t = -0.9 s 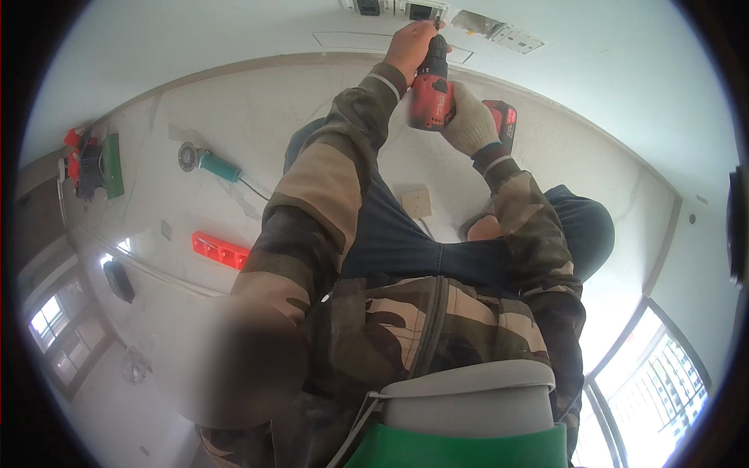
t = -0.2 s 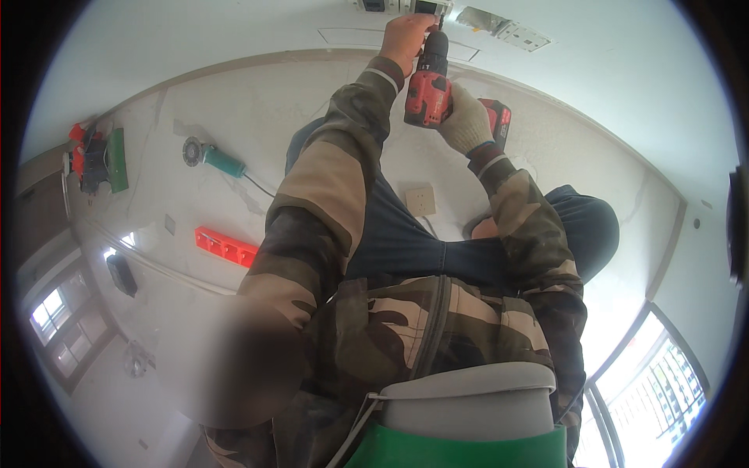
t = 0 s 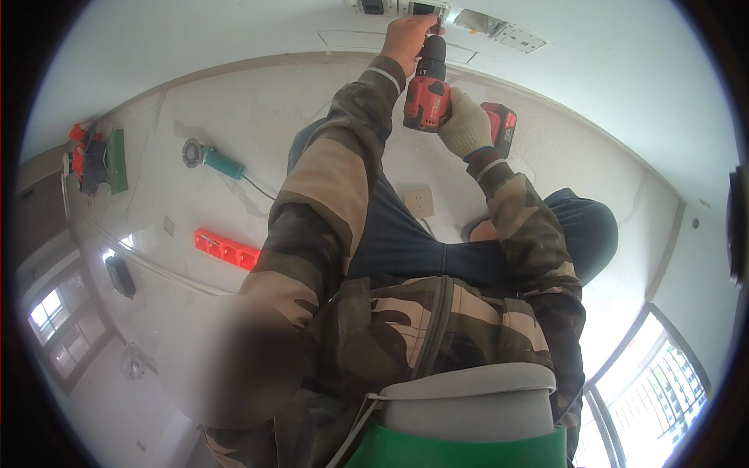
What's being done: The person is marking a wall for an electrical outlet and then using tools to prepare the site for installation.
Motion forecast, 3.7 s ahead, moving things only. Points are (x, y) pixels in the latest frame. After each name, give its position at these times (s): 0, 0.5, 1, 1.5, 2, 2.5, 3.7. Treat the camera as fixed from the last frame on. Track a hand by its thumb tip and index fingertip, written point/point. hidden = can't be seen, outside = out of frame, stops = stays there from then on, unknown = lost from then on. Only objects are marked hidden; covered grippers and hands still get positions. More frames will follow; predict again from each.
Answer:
red and black cordless drill: (428, 97) (438, 97) (424, 97) (423, 96) (421, 97) (417, 101) (413, 90)
right hand: (440, 113)/(447, 100) (440, 117)/(453, 99) (427, 118)/(442, 98) (424, 117)/(441, 98) (424, 121)/(442, 101) (434, 114)/(442, 99) (425, 110)/(432, 94)

